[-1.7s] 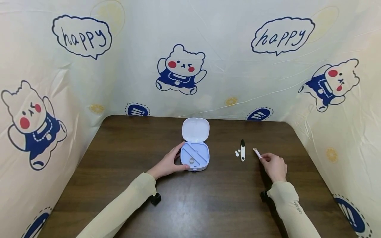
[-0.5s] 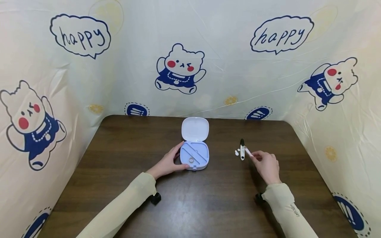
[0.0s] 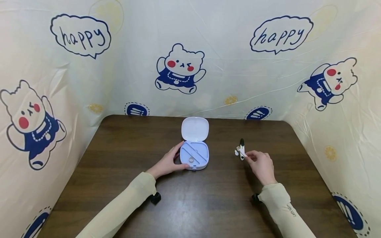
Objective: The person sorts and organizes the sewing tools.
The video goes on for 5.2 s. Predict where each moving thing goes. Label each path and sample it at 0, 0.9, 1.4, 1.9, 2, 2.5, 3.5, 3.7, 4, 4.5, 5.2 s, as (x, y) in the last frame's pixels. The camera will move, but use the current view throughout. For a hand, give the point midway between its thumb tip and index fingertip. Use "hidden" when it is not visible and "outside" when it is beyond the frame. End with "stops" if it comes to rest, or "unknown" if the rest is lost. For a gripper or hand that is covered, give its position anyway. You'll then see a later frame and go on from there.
short white marking pencil: (242, 153) (229, 156) (222, 156) (216, 155) (215, 155) (208, 155) (196, 157) (195, 157) (195, 156) stops
right hand: (241, 156) (228, 161) (221, 161) (214, 160) (213, 160) (205, 159) (194, 161) (193, 161) (192, 161) stops

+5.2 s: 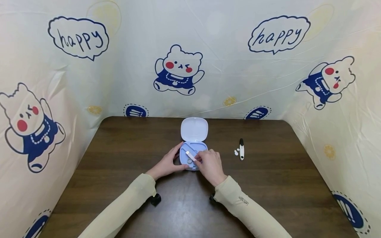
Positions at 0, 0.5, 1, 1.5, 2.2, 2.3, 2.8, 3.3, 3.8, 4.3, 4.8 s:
right hand: (189, 161) (187, 161) (188, 162) (189, 163) (195, 161) (197, 160) (210, 155) (224, 154) (234, 153) (237, 155) (239, 157)

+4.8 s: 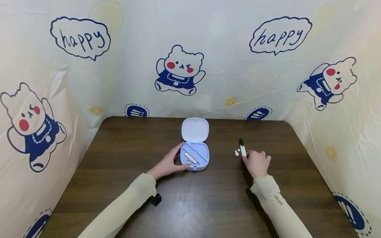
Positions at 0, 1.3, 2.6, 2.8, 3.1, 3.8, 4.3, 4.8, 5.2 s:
white thread snips with black cap: (243, 149) (236, 149) (226, 148) (223, 149) (218, 151) (209, 152) (202, 152) (197, 152) (195, 152)
right hand: (240, 158) (238, 157) (227, 158) (224, 159) (220, 160) (211, 161) (205, 161) (200, 161) (198, 160)

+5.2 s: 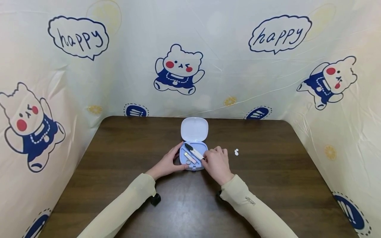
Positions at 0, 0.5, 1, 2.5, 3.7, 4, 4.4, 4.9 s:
right hand: (197, 160) (197, 160) (196, 160) (199, 160) (229, 152) (233, 152) stops

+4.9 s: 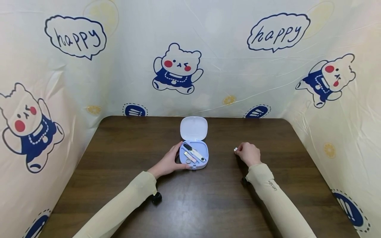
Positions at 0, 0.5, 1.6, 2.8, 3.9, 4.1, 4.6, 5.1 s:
larger white button: (235, 152) (234, 152) (227, 151) (213, 148) (205, 150) (204, 150) stops
right hand: (232, 153) (232, 154) (224, 151) (209, 148) (200, 149) (200, 150) stops

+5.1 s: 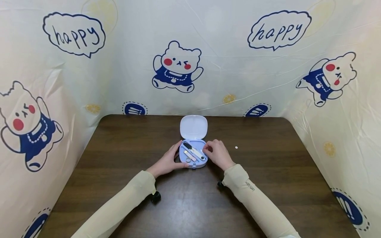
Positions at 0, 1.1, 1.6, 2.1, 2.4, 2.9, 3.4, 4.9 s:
small white button: (236, 147) (236, 147) (236, 147) (236, 147) (236, 147) (236, 147) (236, 148) (221, 146)
right hand: (198, 151) (210, 149) (222, 147) (230, 146) (232, 147) (231, 148) (232, 149) (217, 146)

